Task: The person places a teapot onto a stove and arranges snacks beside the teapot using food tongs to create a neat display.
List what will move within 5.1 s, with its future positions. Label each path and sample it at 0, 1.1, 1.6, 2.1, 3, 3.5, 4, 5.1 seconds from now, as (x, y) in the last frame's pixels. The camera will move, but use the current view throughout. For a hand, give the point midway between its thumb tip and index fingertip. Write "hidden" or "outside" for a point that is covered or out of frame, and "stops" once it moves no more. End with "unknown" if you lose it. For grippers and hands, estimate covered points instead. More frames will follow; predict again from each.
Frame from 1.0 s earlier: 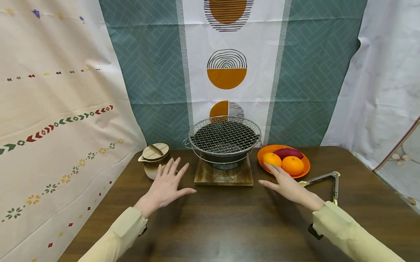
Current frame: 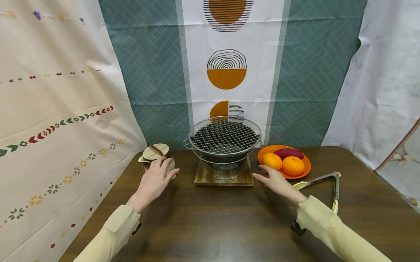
left hand: (172, 165) (160, 168) (160, 172) (163, 173) (165, 169) stops
right hand: (255, 170) (252, 170) (251, 172) (249, 173) stops

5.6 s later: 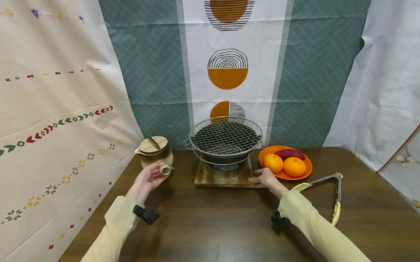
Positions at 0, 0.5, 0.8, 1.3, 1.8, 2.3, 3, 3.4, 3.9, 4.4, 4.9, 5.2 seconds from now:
ceramic teapot with wooden lid: (156, 155) (155, 149) (155, 142) (156, 131) (161, 122) (170, 114) (188, 111) (198, 111) (207, 115) stops
left hand: (160, 164) (157, 158) (156, 153) (155, 141) (159, 131) (168, 123) (183, 119) (191, 121) (199, 123) (202, 123) stops

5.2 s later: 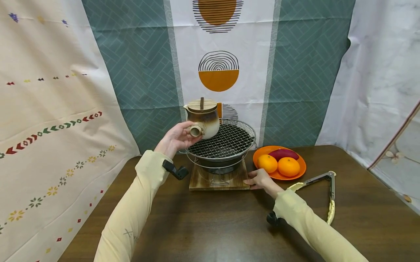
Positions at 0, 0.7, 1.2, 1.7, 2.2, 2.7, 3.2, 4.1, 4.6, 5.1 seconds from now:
left hand: (195, 126) (197, 127) (197, 127) (191, 130) (180, 133) (175, 140) (177, 147) (178, 158) (180, 162) (180, 170)

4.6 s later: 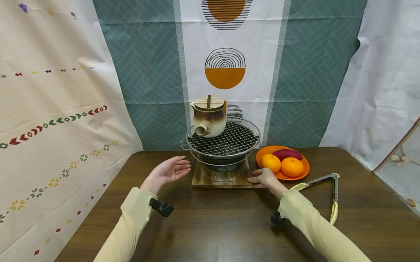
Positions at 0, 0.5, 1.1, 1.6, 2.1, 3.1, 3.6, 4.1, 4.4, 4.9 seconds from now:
left hand: (184, 159) (183, 167) (186, 171) (187, 173) (187, 174) (192, 177) stops
right hand: (248, 177) (249, 175) (257, 171) (274, 168) (292, 168) (327, 183) (327, 185) (328, 189) (327, 191) (327, 193)

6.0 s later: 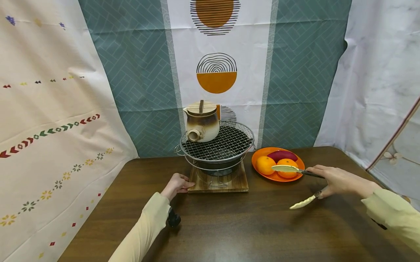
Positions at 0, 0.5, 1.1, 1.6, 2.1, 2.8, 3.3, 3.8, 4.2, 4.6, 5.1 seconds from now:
metal tongs with pale yellow tips: (314, 183) (307, 167) (311, 166) (314, 166) (316, 170) (318, 173) (317, 175) (316, 176) (316, 176) (316, 175) (318, 171)
right hand: (310, 184) (309, 172) (314, 171) (317, 172) (320, 175) (322, 178) (321, 181) (321, 182) (321, 182) (321, 181) (323, 177)

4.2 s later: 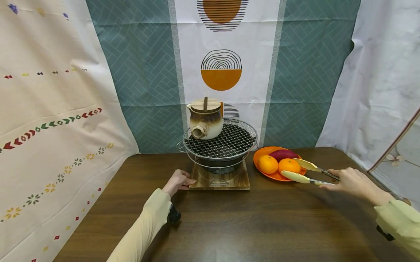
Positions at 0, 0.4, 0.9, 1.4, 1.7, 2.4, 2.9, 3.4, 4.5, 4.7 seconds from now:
metal tongs with pale yellow tips: (318, 176) (319, 175) (321, 172) (319, 165) (320, 159) (315, 145) (310, 138) (301, 132) (274, 127) (270, 127)
orange: (289, 168) (290, 167) (291, 164) (290, 157) (291, 150) (286, 135) (281, 127) (272, 122) (248, 118) (245, 118)
right hand: (323, 183) (323, 181) (325, 177) (326, 170) (327, 163) (323, 149) (317, 145) (309, 136) (280, 131) (276, 130)

